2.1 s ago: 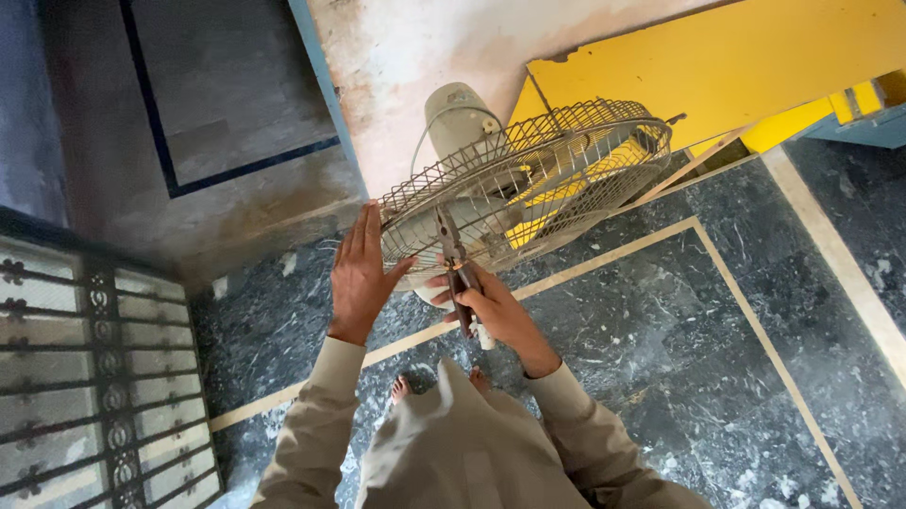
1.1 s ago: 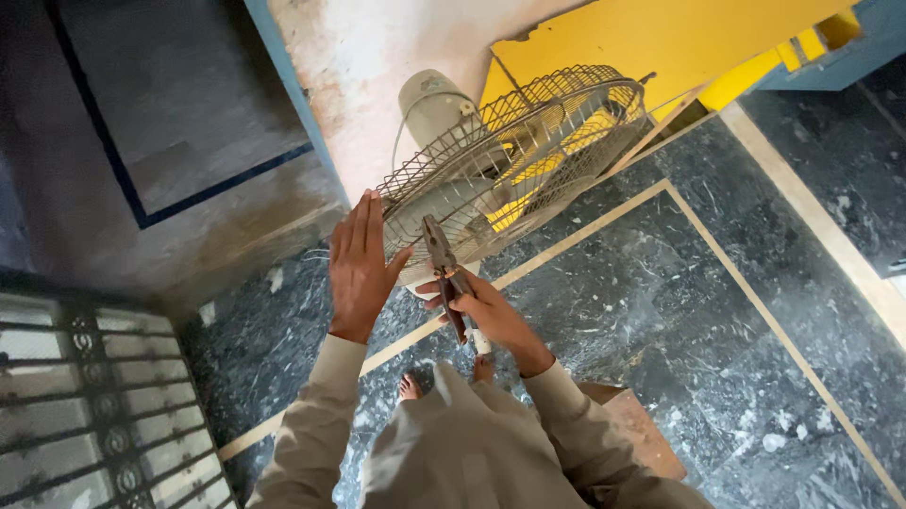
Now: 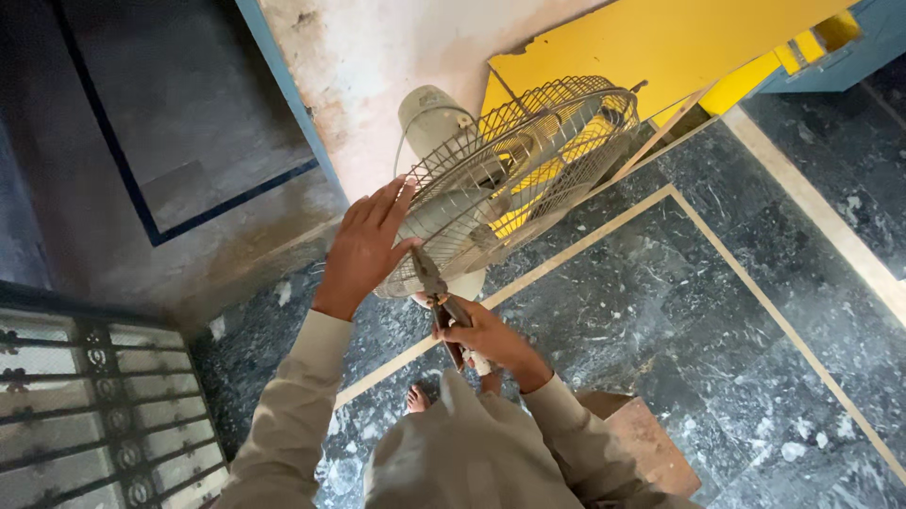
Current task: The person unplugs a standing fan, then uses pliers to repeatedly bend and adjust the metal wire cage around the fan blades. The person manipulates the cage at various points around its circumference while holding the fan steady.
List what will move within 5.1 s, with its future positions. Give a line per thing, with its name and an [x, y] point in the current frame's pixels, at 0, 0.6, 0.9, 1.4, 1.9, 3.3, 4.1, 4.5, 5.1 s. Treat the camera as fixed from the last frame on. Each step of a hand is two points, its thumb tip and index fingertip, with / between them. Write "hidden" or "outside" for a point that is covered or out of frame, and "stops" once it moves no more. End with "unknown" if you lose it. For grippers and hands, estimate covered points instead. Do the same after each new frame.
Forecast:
standing fan with wire cage: [491, 181] [497, 183] [499, 166] [506, 171] [493, 179] [464, 194] stops
metal pliers: [442, 304] [447, 331] [462, 338] [471, 363] [446, 353] [394, 378] stops
left hand: [418, 243]/[411, 183] [430, 249]/[419, 197] [456, 247]/[439, 195] [480, 248]/[458, 194] [472, 254]/[456, 200] [423, 308]/[407, 226] stops
right hand: [443, 336]/[430, 316] [448, 356]/[427, 328] [468, 364]/[446, 339] [475, 387]/[452, 359] [448, 378]/[430, 349] [388, 393]/[383, 372] [383, 384]/[375, 364] [396, 380]/[378, 377] [394, 383]/[384, 386]

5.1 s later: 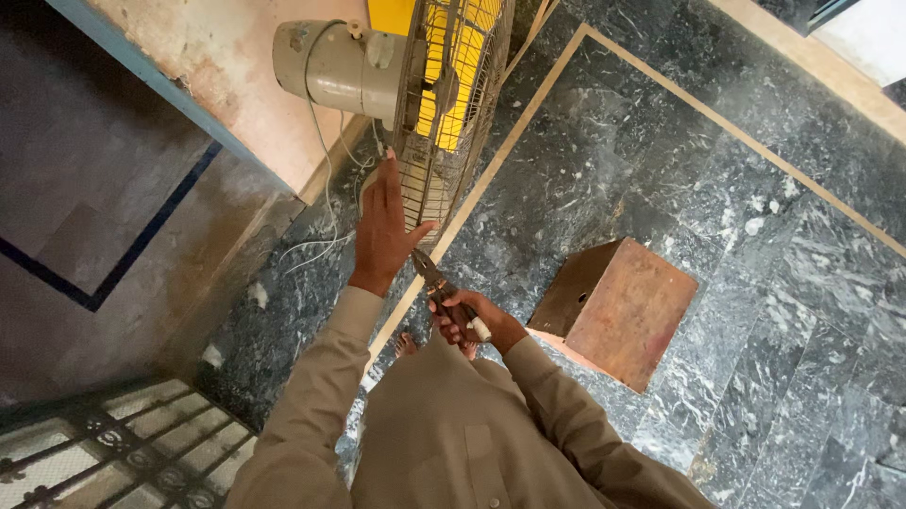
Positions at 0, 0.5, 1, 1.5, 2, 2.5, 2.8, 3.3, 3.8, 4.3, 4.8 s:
metal pliers: [443, 294] [442, 293] [438, 291] [437, 291] [436, 288] [434, 289] [436, 295] [467, 274] [460, 269] [450, 277] [448, 275]
left hand: [439, 228]/[392, 157] [432, 230]/[390, 160] [431, 229]/[386, 157] [432, 228]/[389, 158] [430, 227]/[387, 158] [428, 225]/[383, 153] [429, 224]/[384, 152] [407, 229]/[371, 152] [363, 225]/[330, 147] [324, 222]/[300, 138] [326, 219]/[301, 139]
right hand: [445, 302]/[436, 309] [448, 306]/[438, 311] [446, 309]/[439, 315] [443, 304]/[440, 311] [439, 305]/[444, 312] [436, 309]/[440, 311] [447, 314]/[440, 299] [475, 295]/[459, 278] [469, 291]/[452, 270] [459, 298]/[441, 282] [455, 296]/[437, 280]

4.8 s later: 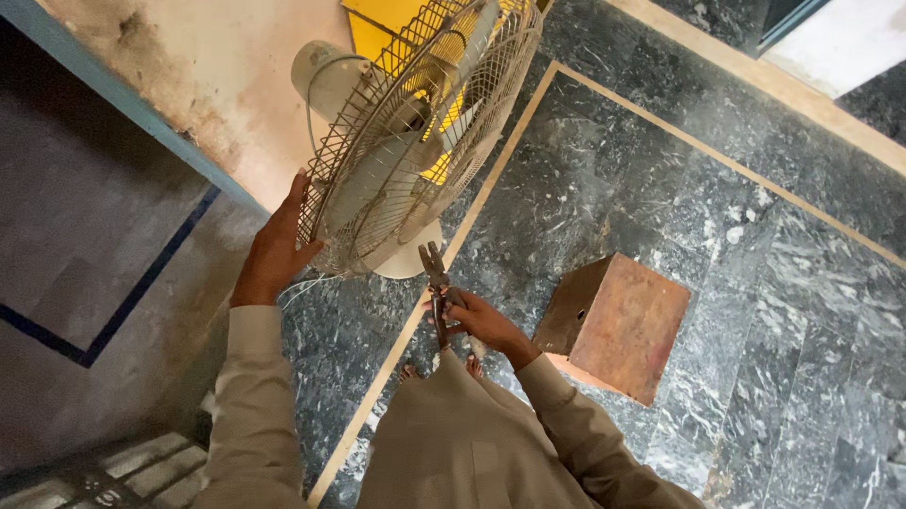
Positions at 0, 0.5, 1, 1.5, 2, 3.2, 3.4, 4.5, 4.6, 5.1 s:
standing fan with wire cage: [411, 130] [425, 121] [436, 129] [437, 124] [421, 153] [436, 126] [434, 121] [453, 90] [463, 85] [478, 81]
metal pliers: [440, 290] [447, 271] [462, 234] [502, 214] [538, 185] [559, 108] [561, 102] [556, 86] [556, 82] [551, 91]
left hand: [322, 243]/[297, 169] [333, 238]/[313, 178] [408, 259]/[372, 237] [460, 246]/[431, 218] [507, 223]/[487, 194] [544, 146]/[521, 125] [547, 131]/[526, 107] [540, 80]/[528, 49] [540, 77]/[530, 45] [527, 79]/[523, 49]
right hand: [448, 309]/[430, 296] [452, 290]/[431, 279] [476, 257]/[471, 218] [516, 239]/[511, 200] [549, 214]/[548, 178] [577, 121]/[562, 108] [576, 112]/[563, 108] [567, 93]/[567, 96] [568, 90]/[566, 93] [562, 98]/[564, 104]

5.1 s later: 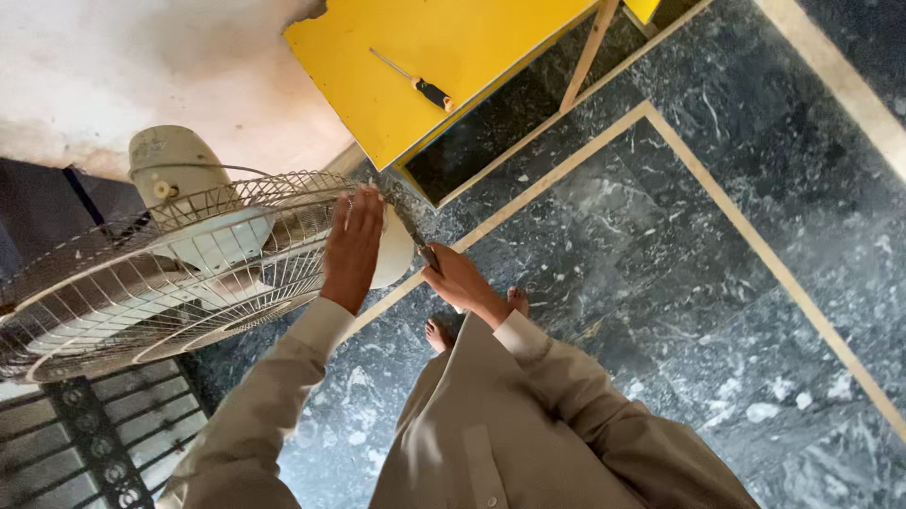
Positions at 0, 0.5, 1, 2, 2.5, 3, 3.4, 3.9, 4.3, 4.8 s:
standing fan with wire cage: [198, 269] [203, 268] [202, 267] [199, 266] [204, 263] [199, 273] [201, 262] [197, 263] [192, 260] [176, 249]
left hand: [367, 234]/[378, 194] [364, 233]/[374, 192] [363, 236]/[373, 194] [361, 239]/[368, 197] [362, 241]/[370, 198] [357, 243]/[365, 207] [364, 231]/[371, 199] [369, 233]/[370, 203] [370, 223]/[370, 190] [301, 242]/[239, 192]
right hand: [425, 266]/[434, 269] [424, 262]/[429, 262] [416, 257]/[410, 257] [417, 246]/[400, 245] [419, 244]/[401, 243] [415, 244]/[403, 243] [413, 240]/[406, 240] [417, 243]/[406, 240] [417, 243]/[407, 235] [419, 246]/[408, 233]

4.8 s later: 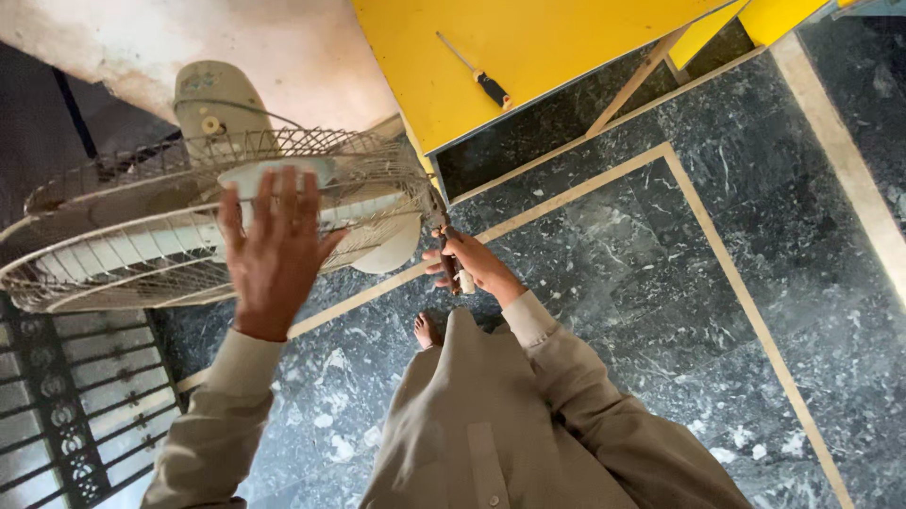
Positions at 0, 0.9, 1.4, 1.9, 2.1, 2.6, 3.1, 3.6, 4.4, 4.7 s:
standing fan with wire cage: [226, 215] [180, 254] [203, 240] [238, 227] [246, 222] [258, 220] [262, 221] [267, 236] stops
metal pliers: [446, 238] [420, 281] [413, 289] [427, 283] [430, 276] [446, 284] [449, 285] [451, 288] [451, 283] [449, 281]
left hand: [350, 229]/[304, 168] [325, 261]/[287, 212] [366, 314]/[354, 289] [399, 301]/[387, 270] [402, 291]/[393, 264] [384, 283]/[393, 260] [389, 288]/[401, 270] [389, 292]/[404, 276] [390, 279]/[398, 262] [390, 278]/[399, 261]
right hand: [447, 249]/[435, 234] [419, 303]/[410, 263] [410, 304]/[403, 265] [425, 300]/[414, 261] [432, 295]/[419, 256] [449, 300]/[437, 276] [455, 305]/[441, 274] [451, 301]/[442, 272] stops

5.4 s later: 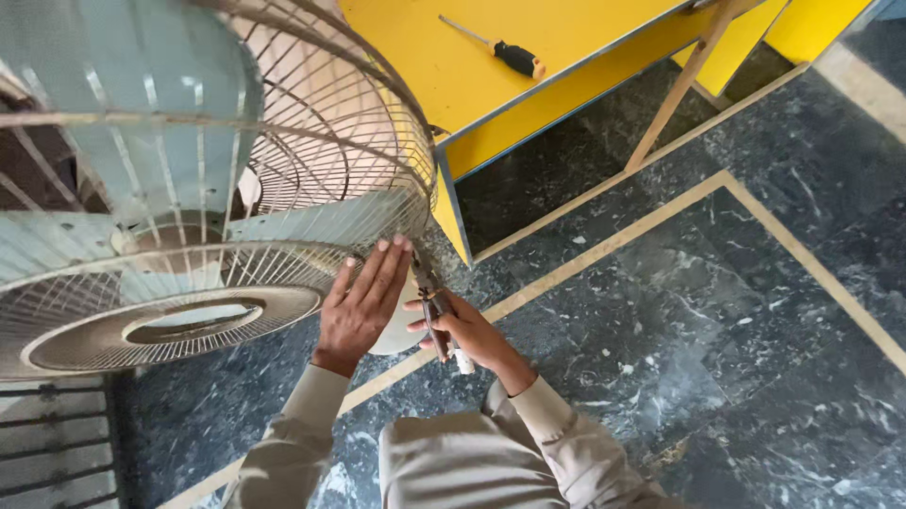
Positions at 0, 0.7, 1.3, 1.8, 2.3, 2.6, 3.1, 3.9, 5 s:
standing fan with wire cage: [156, 205] [164, 214] [155, 221] [165, 223] [188, 215] [196, 214] [212, 225] [223, 230] [221, 231]
metal pliers: [432, 303] [448, 278] [446, 286] [439, 308] [426, 326] [433, 328] [429, 336] [412, 328] [403, 327]
left hand: [387, 282]/[405, 245] [377, 278]/[390, 245] [373, 286]/[384, 251] [360, 296]/[368, 272] [346, 314]/[353, 292] [361, 320]/[366, 297] [396, 291]/[417, 250] [409, 290]/[425, 257] [403, 301]/[418, 274]
right hand: [438, 320]/[419, 292] [448, 294]/[436, 271] [443, 304]/[431, 277] [438, 327]/[425, 304] [429, 349]/[418, 325] [436, 354]/[423, 316] [433, 349]/[417, 328] [417, 337]/[394, 319] [413, 334]/[386, 324]

